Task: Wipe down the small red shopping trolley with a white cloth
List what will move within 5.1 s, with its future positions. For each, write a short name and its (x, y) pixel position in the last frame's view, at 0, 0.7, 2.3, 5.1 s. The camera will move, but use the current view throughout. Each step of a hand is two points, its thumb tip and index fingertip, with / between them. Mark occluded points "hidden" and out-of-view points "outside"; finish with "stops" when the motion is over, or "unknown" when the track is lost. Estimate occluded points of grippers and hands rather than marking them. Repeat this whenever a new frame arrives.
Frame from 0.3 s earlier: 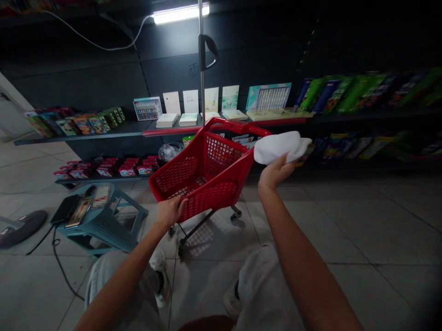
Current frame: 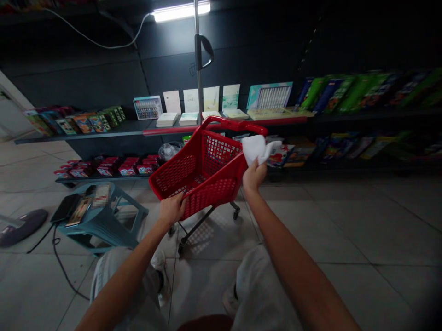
small red shopping trolley: (206, 171) (194, 165) (199, 166) (202, 167)
white cloth: (258, 149) (203, 174) hidden (220, 170)
left hand: (186, 198)/(183, 201) (193, 189)/(188, 195) (194, 194)/(189, 198) (191, 193)/(185, 199)
right hand: (259, 159)/(260, 153) (201, 186)/(197, 182) unknown

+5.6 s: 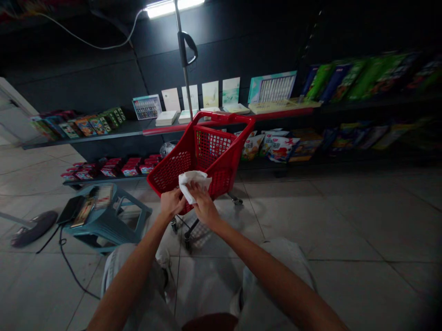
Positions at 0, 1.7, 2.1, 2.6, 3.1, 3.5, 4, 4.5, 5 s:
small red shopping trolley: (201, 164) (199, 166) (199, 165) (200, 164) (203, 165) (202, 167) (204, 169) (211, 173) (221, 168)
white cloth: (193, 183) (208, 187) (220, 181) (238, 183) (233, 177) (267, 160) (258, 160) (245, 153) (199, 188)
left hand: (186, 193)/(183, 198) (184, 192)/(179, 199) (187, 194)/(181, 199) (188, 196)/(181, 201) (188, 198)/(182, 202) (182, 200)/(177, 206) (181, 200)/(174, 207) (181, 200)/(175, 206) (188, 200)/(186, 199)
right hand: (193, 201)/(187, 185) (202, 190)/(199, 192) (222, 182)/(219, 179) (240, 182)/(235, 179) (238, 174)/(232, 174) (268, 161)/(264, 159) (261, 160)/(258, 157) (237, 167)/(232, 156) (197, 201)/(188, 189)

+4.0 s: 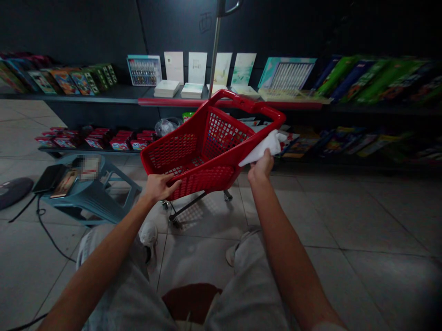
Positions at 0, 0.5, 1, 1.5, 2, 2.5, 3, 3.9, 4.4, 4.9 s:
small red shopping trolley: (207, 150) (215, 156) (226, 152) (218, 155) (215, 153) (215, 146) (216, 149) (205, 155) stops
white cloth: (263, 148) (256, 138) (200, 170) (258, 147) (253, 146) (212, 156) (210, 163) (255, 170) (242, 171) (223, 191)
left hand: (178, 181)/(170, 187) (178, 180)/(171, 186) (185, 181)/(183, 180) (178, 175)/(174, 175) (172, 171)/(169, 165) (190, 171)/(190, 163) (188, 172)/(190, 164) (178, 174)/(178, 164) (186, 176)/(184, 165) (188, 175)/(187, 163)
right hand: (267, 149)/(263, 146) (245, 152)/(241, 140) (196, 183)/(188, 170) (252, 160)/(246, 149) (250, 161)/(244, 147) (211, 175)/(204, 160) (223, 181)/(208, 168) (259, 173)/(252, 172) (240, 172)/(233, 173) (214, 186)/(214, 184)

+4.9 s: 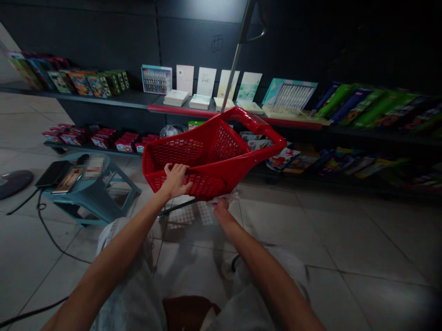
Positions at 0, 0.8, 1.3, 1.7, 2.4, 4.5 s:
white cloth: (222, 200) (268, 161) (316, 158) (244, 165) (242, 163) (215, 188)
left hand: (191, 181)/(190, 169) (190, 185)/(191, 171) (185, 176)/(182, 174) (192, 177)/(190, 167) (207, 179)/(205, 172) (191, 194)/(180, 170)
right hand: (214, 194)/(215, 192) (262, 164)/(259, 159) (297, 173)/(294, 154) (236, 180)/(230, 167) (242, 174)/(239, 162) (226, 203)/(215, 195)

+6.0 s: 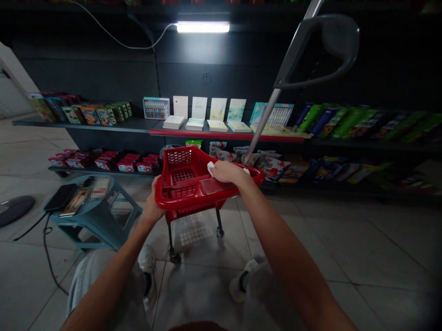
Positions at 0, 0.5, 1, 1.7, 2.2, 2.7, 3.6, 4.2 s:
small red shopping trolley: hidden (201, 181) (202, 181) (204, 181) (196, 177) (195, 174) (186, 173) (173, 170)
white cloth: hidden (157, 181) (284, 142) (249, 184) (224, 182) (223, 176) (197, 168) (185, 164)

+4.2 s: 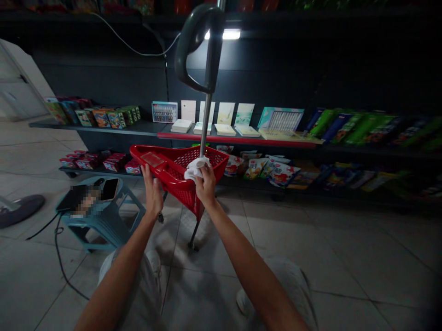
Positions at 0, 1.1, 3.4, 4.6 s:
small red shopping trolley: (185, 175) (194, 179) (185, 184) (193, 186)
white cloth: (196, 168) (178, 175) (233, 183) (235, 184)
left hand: (157, 181)/(147, 165) (164, 190)/(160, 178) unknown
right hand: (196, 172)/(193, 162) (179, 183)/(172, 173) (233, 185)/(230, 180) (235, 184)/(232, 181)

